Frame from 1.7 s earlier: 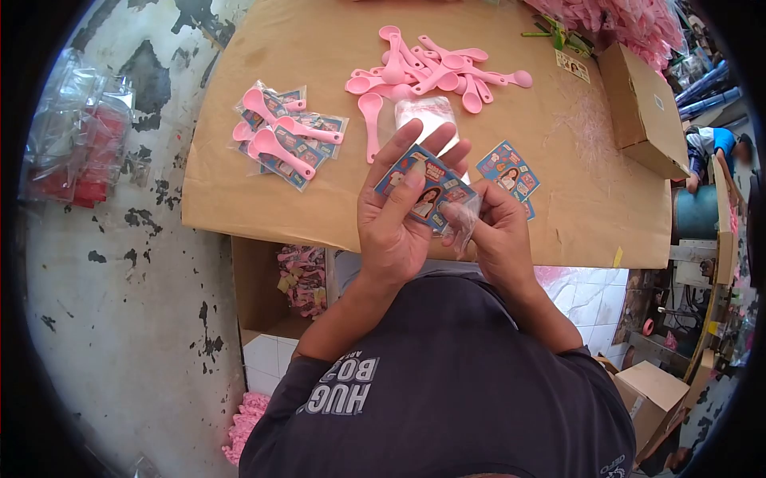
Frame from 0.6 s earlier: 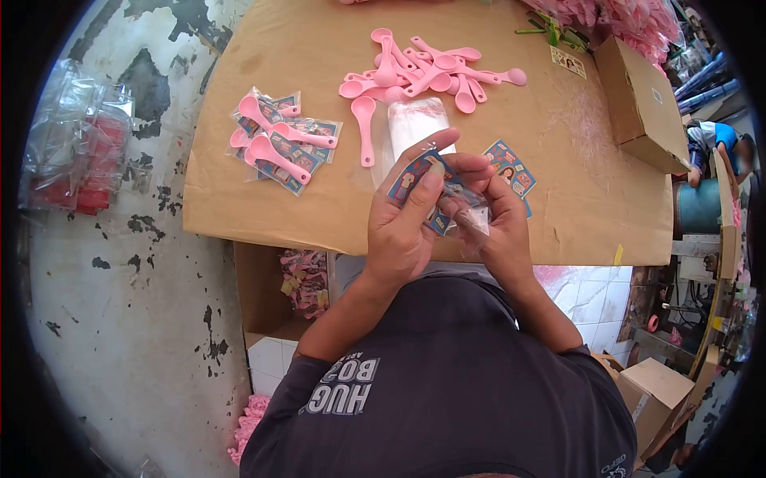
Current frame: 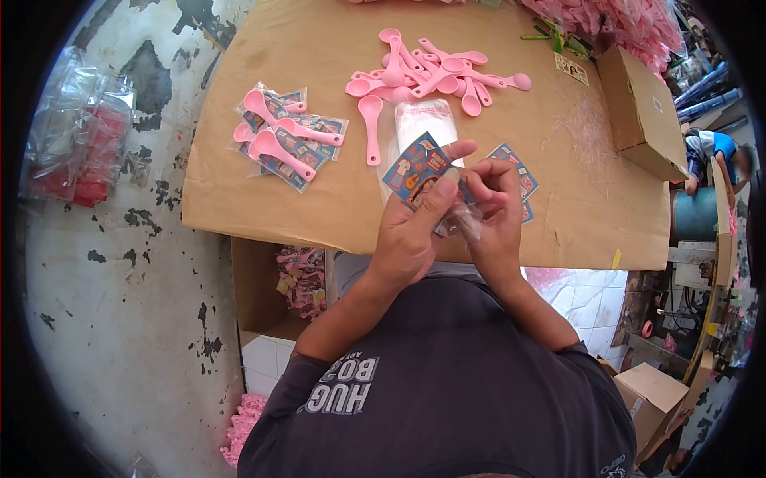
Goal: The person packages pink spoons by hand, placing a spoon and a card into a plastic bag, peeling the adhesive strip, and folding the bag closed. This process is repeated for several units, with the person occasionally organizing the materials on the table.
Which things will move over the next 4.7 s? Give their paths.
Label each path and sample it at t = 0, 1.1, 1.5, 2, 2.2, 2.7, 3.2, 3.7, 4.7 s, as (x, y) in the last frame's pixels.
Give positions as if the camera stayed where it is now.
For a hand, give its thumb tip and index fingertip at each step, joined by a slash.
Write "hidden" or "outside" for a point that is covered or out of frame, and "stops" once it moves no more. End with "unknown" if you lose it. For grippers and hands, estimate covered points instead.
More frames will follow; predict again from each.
blue illustrated card: (429, 182) (334, 194) (337, 188) (327, 163) (355, 161) (344, 175) (374, 196) (392, 201) (440, 219)
clear plastic bag: (443, 201) (359, 206) (362, 198) (352, 168) (376, 168) (373, 188) (392, 205) (403, 212) (440, 207)
pink plastic spoon: (481, 75) (480, 78) (498, 75) (458, 189) (443, 191) (386, 192) (372, 186) (383, 195) (444, 184)
left hand: (448, 175)/(467, 143) (326, 174)/(349, 157) (330, 169)/(353, 151) (307, 147)/(321, 123) (338, 143)/(355, 119) (327, 158)/(354, 129) (360, 166)/(396, 149) (360, 167)/(401, 152) (448, 182)/(446, 147)
right hand: (443, 198)/(473, 170) (497, 85)/(495, 69) (520, 78)/(524, 72) (507, 185)/(507, 180) (492, 191)/(493, 185) (450, 206)/(453, 196) (428, 217)/(448, 188) (489, 211)/(489, 193) (483, 174)/(501, 137)

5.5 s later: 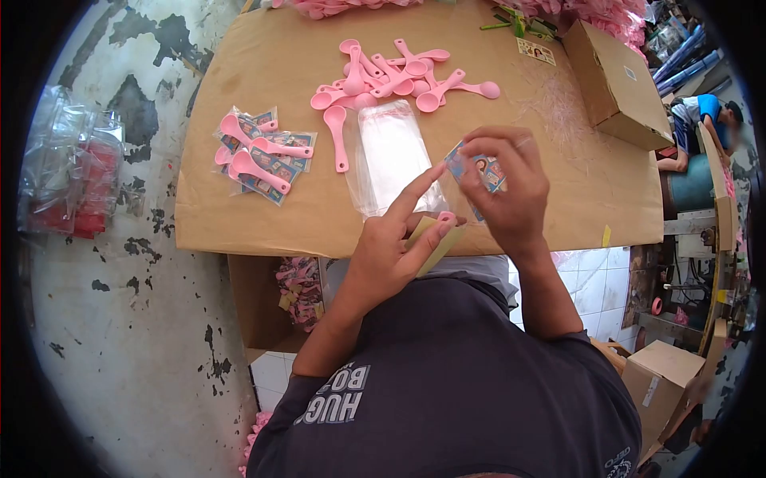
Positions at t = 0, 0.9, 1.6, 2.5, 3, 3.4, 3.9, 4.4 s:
blue illustrated card: (436, 241) (401, 208) (422, 213) (406, 218) (292, 168) (264, 144) (244, 139) (244, 139)
clear plastic bag: (438, 227) (401, 203) (422, 210) (406, 215) (293, 168) (262, 142) (242, 136) (242, 136)
pink plastic spoon: (444, 222) (398, 180) (418, 183) (405, 186) (300, 164) (260, 138) (243, 135) (243, 135)
blue illustrated card: (478, 168) (478, 168) (478, 168) (478, 168) (478, 168) (478, 168) (480, 168) (499, 152)
left hand: (446, 221)/(435, 164) (400, 179)/(404, 165) (396, 187)/(405, 170) (395, 203)/(391, 163) (289, 171)/(284, 140) (293, 178)/(288, 147) (298, 163)/(291, 156) (370, 178)/(348, 185)
right hand: (471, 159)/(472, 148) (594, 107)/(602, 90) (446, 176)/(437, 169) (425, 189)/(435, 153) (445, 176)/(446, 158) (479, 167)/(494, 146) (479, 172)/(497, 156) (499, 154)/(498, 153)

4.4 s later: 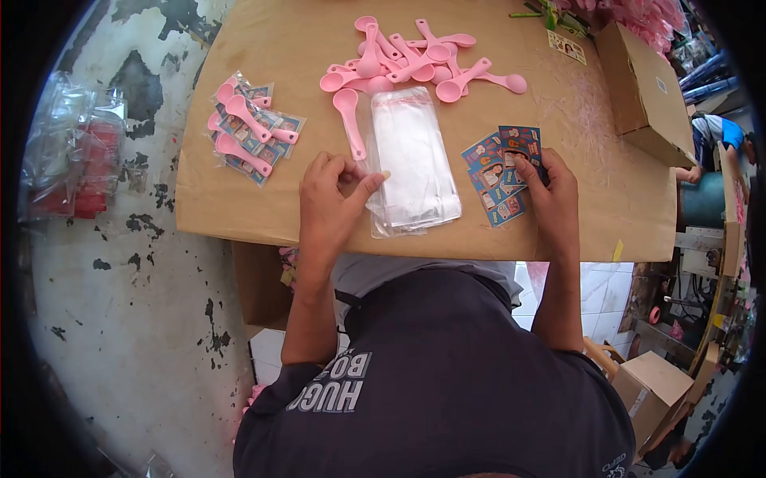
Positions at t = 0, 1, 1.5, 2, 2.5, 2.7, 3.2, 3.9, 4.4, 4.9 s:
blue illustrated card: (521, 154) (460, 233) (490, 237) (456, 249) (403, 217) (407, 211) (405, 252) (359, 287) (373, 256) (320, 226)
clear plastic bag: (401, 179) (366, 201) (392, 210) (417, 220) (412, 208) (392, 188) (400, 237) (385, 270) (406, 256) (338, 230)
left hand: (381, 171)/(356, 176) (377, 197)/(379, 181) (405, 206)/(404, 181) (424, 216)/(423, 191) (417, 216)/(412, 185) (419, 218)/(414, 186) (356, 209)/(326, 149) (338, 253)/(340, 190) (394, 249)/(406, 192) (297, 205)/(313, 175)
right hand: (521, 156)/(520, 154) (469, 223)/(463, 217) (499, 223)/(493, 216) (467, 233)/(461, 229) (451, 214)/(454, 205) (439, 202)/(441, 192) (426, 238)/(433, 236) (395, 266)/(416, 249) (403, 247)/(420, 220) (468, 216)/(466, 206)

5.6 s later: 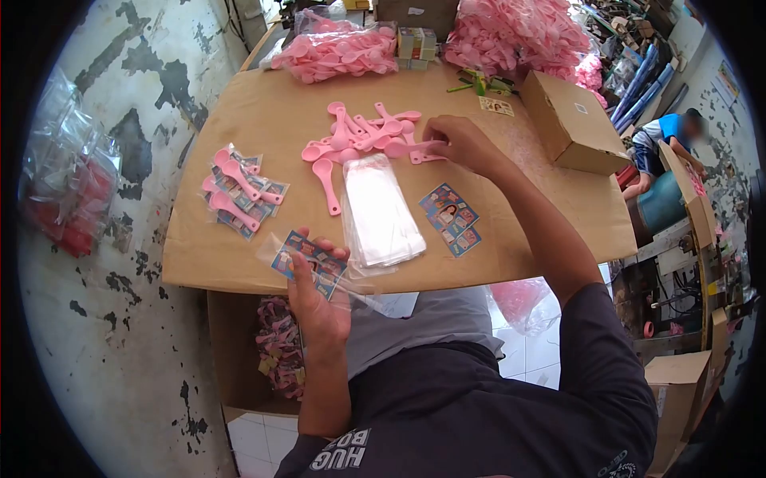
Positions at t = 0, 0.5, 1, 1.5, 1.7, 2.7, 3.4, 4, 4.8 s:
blue illustrated card: (310, 264) (284, 227) (347, 229) (355, 241) (371, 241) (406, 281) (422, 286) (415, 294) (427, 294)
clear plastic bag: (323, 272) (302, 232) (352, 233) (357, 247) (376, 252) (405, 269) (421, 275) (422, 279) (429, 281)
pink plastic spoon: (414, 148) (411, 251) (371, 244) (349, 232) (361, 232) (403, 257) (426, 267) (429, 271) (432, 276)
left hand: (291, 251)/(304, 228) (256, 221)/(268, 186) (317, 218)/(339, 190) (346, 217)/(362, 197) (361, 216)/(386, 195) (404, 256)/(391, 219) (423, 271)/(409, 227) (416, 282)/(413, 240) (429, 279)/(421, 235)
right hand: (430, 148)/(429, 139) (431, 261)/(431, 254) (416, 260)/(407, 245) (405, 283)/(399, 259) (422, 244)/(409, 226) (429, 237)/(425, 222) (435, 233)/(429, 215) (459, 204)/(462, 192) (443, 233)/(444, 223)

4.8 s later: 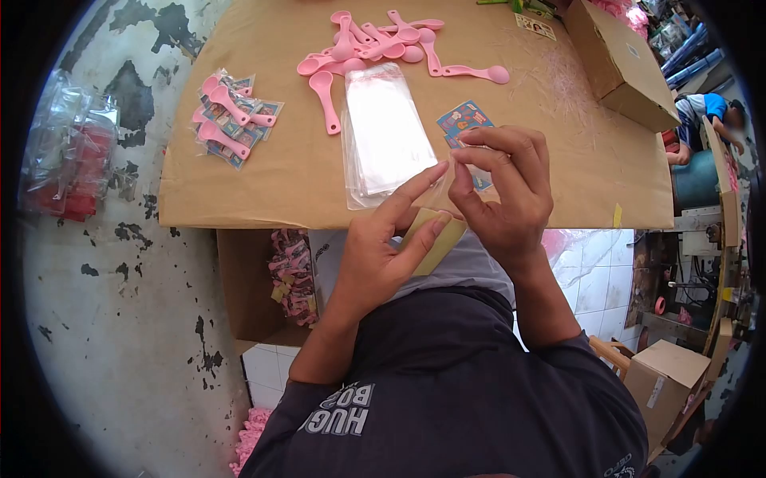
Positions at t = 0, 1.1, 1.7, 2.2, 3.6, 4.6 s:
blue illustrated card: (436, 240) (422, 229) (439, 239) (437, 224) (392, 190) (266, 138)
clear plastic bag: (439, 223) (421, 223) (437, 235) (437, 222) (395, 191) (262, 141)
pink plastic spoon: (444, 217) (413, 202) (429, 220) (433, 193) hidden (261, 141)
left hand: (441, 219)/(434, 162) (391, 182)/(393, 166) (369, 180)/(393, 177) (416, 199)/(421, 176) (385, 208)/(371, 170) unknown
right hand: (463, 163)/(464, 150) (433, 200)/(431, 196) (455, 210)/(450, 207) (464, 188)/(456, 183) (438, 215)/(443, 158) (514, 153)/(508, 149)

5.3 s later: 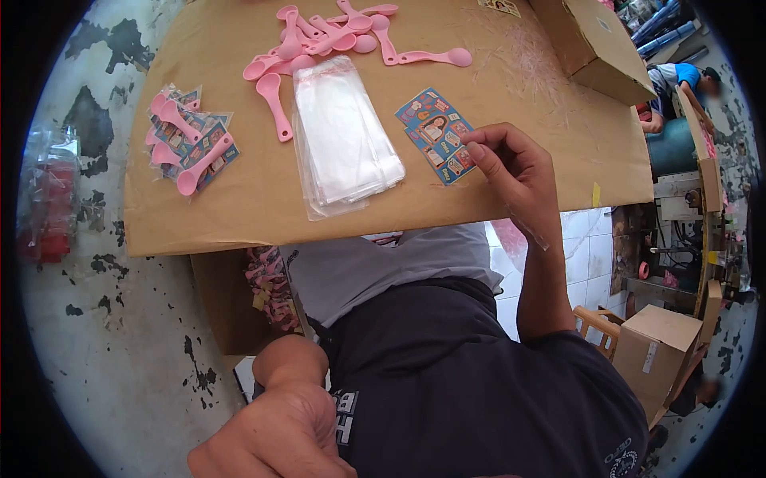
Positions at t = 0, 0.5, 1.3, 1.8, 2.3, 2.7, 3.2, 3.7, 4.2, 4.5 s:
right hand: (474, 145)/(466, 138) (477, 148)/(470, 142) (475, 154)/(468, 149) (485, 145)/(478, 139) (542, 97)/(537, 68) (468, 326)/(520, 122) (454, 239)/(449, 169) (517, 177)/(529, 121) (523, 184)/(523, 145) (537, 172)/(553, 120)

